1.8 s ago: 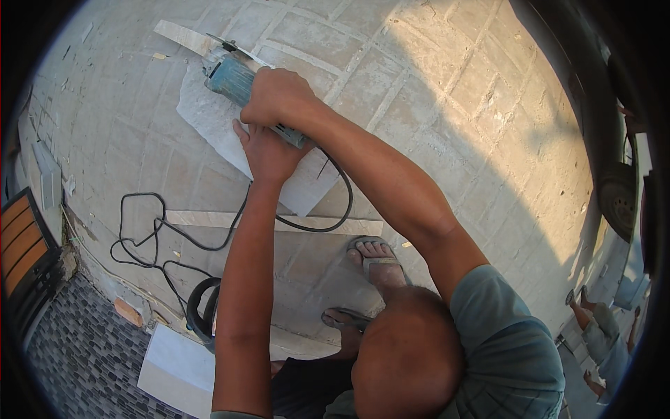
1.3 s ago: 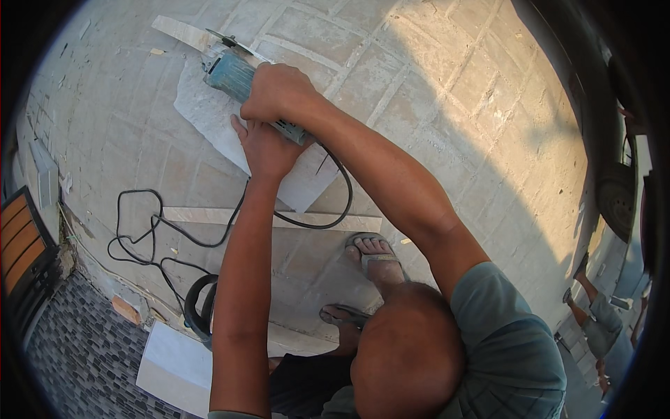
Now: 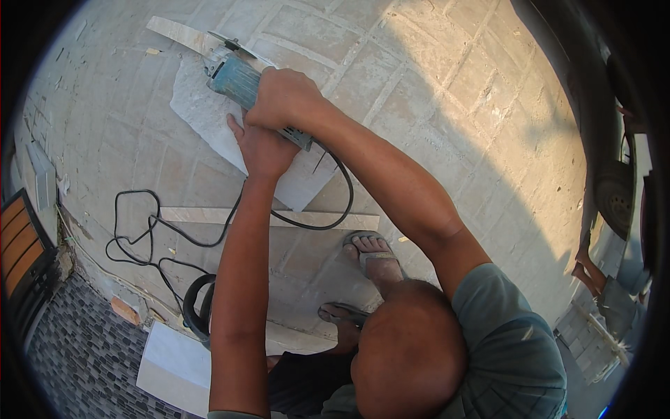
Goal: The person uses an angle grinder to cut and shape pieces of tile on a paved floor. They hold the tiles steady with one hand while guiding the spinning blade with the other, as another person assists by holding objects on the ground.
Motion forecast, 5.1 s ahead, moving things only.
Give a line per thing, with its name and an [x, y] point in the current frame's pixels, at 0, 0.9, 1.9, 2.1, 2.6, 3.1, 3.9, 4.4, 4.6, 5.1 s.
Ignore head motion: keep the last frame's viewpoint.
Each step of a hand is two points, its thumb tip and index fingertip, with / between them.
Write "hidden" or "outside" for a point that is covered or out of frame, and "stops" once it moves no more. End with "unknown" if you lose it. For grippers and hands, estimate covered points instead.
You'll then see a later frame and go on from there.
teal angle grinder with green disc: [245, 88] [250, 90] [258, 93] [259, 93] [263, 97] [267, 99] [275, 104] [278, 106] [279, 107] [283, 108]
long beige tile strip: [203, 44] [210, 47] [216, 49] [217, 50] [220, 51] [222, 52] [228, 55] [230, 56] stops
right hand: [252, 117]/[273, 98] [259, 123]/[280, 99] [272, 124]/[289, 102] [272, 126]/[291, 102] [279, 129]/[292, 109] [282, 132]/[300, 108] [289, 137]/[306, 112] [296, 139]/[309, 116] [298, 140]/[311, 116] [297, 147]/[317, 117]

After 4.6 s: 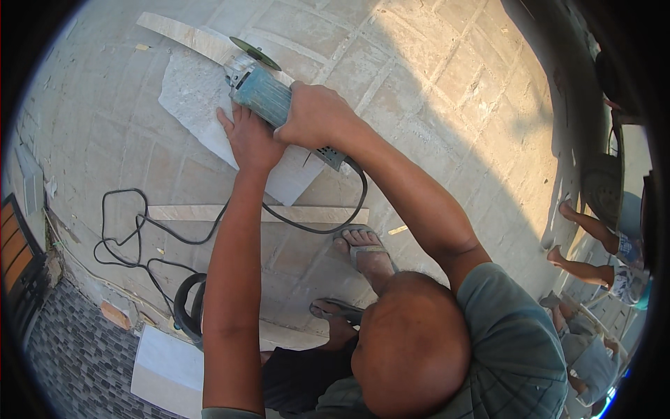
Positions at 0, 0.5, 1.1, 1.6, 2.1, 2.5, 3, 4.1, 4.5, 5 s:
teal angle grinder with green disc: [270, 100] [274, 101] [277, 104] [279, 105] [345, 93] [362, 101] [395, 99] [299, 133] stops
long beige tile strip: [222, 50] [225, 52] [228, 54] [231, 56] [245, 63] [247, 65] [260, 77] [254, 72] stops
left hand: [292, 126]/[265, 92] [288, 126]/[261, 90] [289, 126]/[259, 88] [282, 124]/[258, 86] [309, 125]/[251, 79] [310, 124]/[297, 78] [321, 152]/[325, 112] [272, 117]/[240, 70] stops

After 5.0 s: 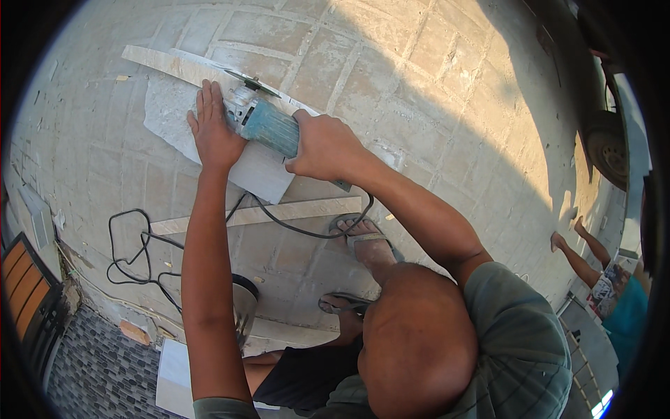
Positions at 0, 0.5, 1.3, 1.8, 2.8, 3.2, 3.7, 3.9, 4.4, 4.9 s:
teal angle grinder with green disc: [272, 128] [275, 130] [280, 131] [272, 129] [280, 132] [281, 133] [283, 134] stops
long beige tile strip: [224, 82] [228, 83] [230, 84] [228, 84] [233, 86] hidden hidden hidden hidden [237, 89]
right hand: [293, 166]/[305, 132] [295, 167]/[307, 132] [302, 168]/[312, 132] [290, 166]/[303, 130] [298, 169]/[308, 131] [300, 170]/[310, 132] [303, 170]/[312, 133] stops

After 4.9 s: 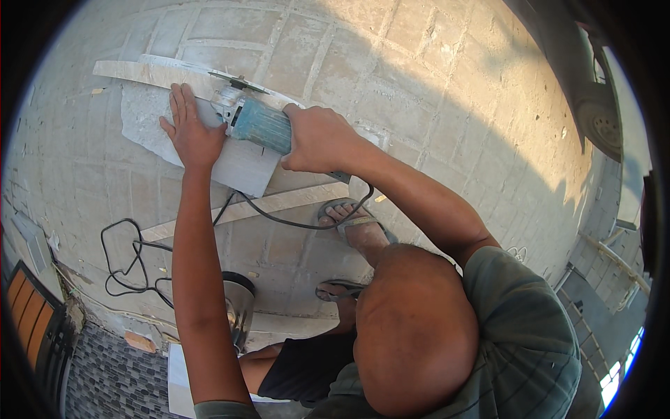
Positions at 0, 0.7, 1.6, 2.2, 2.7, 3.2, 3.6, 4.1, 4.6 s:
teal angle grinder with green disc: [265, 127] [270, 127] [321, 85] [292, 109] [262, 118] [272, 118] [280, 121] stops
left hand: [220, 121]/[184, 83] [225, 121]/[186, 84] [268, 119]/[222, 84] [258, 118]/[212, 86] [251, 123]/[197, 94] stops
right hand: [289, 161]/[295, 121] [297, 162]/[301, 124] [327, 124]/[339, 86] [314, 143]/[315, 103] [290, 149]/[291, 115] [300, 149]/[298, 110] [310, 153]/[306, 112] stops

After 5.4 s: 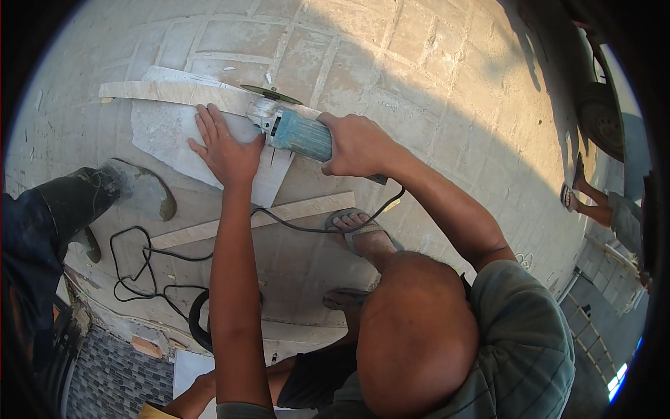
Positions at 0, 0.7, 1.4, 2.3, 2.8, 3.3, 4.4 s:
teal angle grinder with green disc: [304, 136] [311, 138] [319, 141] [328, 146] [335, 149] [336, 149] [345, 153]
left hand: [256, 134]/[210, 104] [262, 132]/[212, 103] [263, 130]/[212, 104] [267, 127]/[211, 104] [273, 127]/[210, 105] unknown
right hand: [331, 166]/[325, 128] [338, 170]/[332, 128] [342, 171]/[340, 135] [354, 175]/[353, 142] [361, 179]/[356, 141] [362, 179]/[357, 142] [371, 182]/[366, 143]

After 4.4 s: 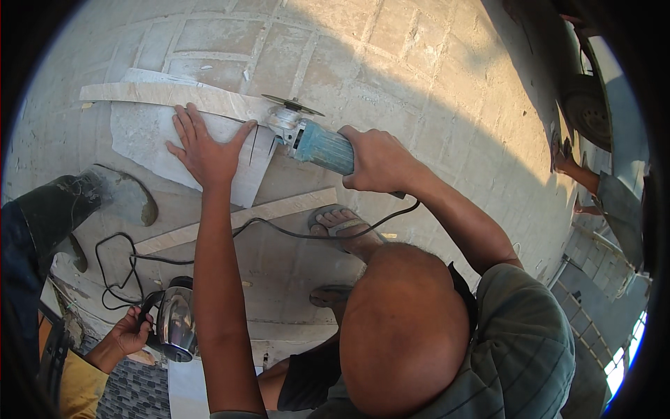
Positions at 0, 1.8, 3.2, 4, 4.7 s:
teal angle grinder with green disc: [325, 149] [326, 151] [354, 159] [342, 151] [330, 139]
long beige tile strip: hidden [208, 99] [201, 96] [191, 93] [186, 87]
right hand: [352, 177]/[346, 138] [346, 180]/[343, 142] [373, 186]/[364, 148] [361, 180]/[355, 144] [350, 168]/[342, 127]

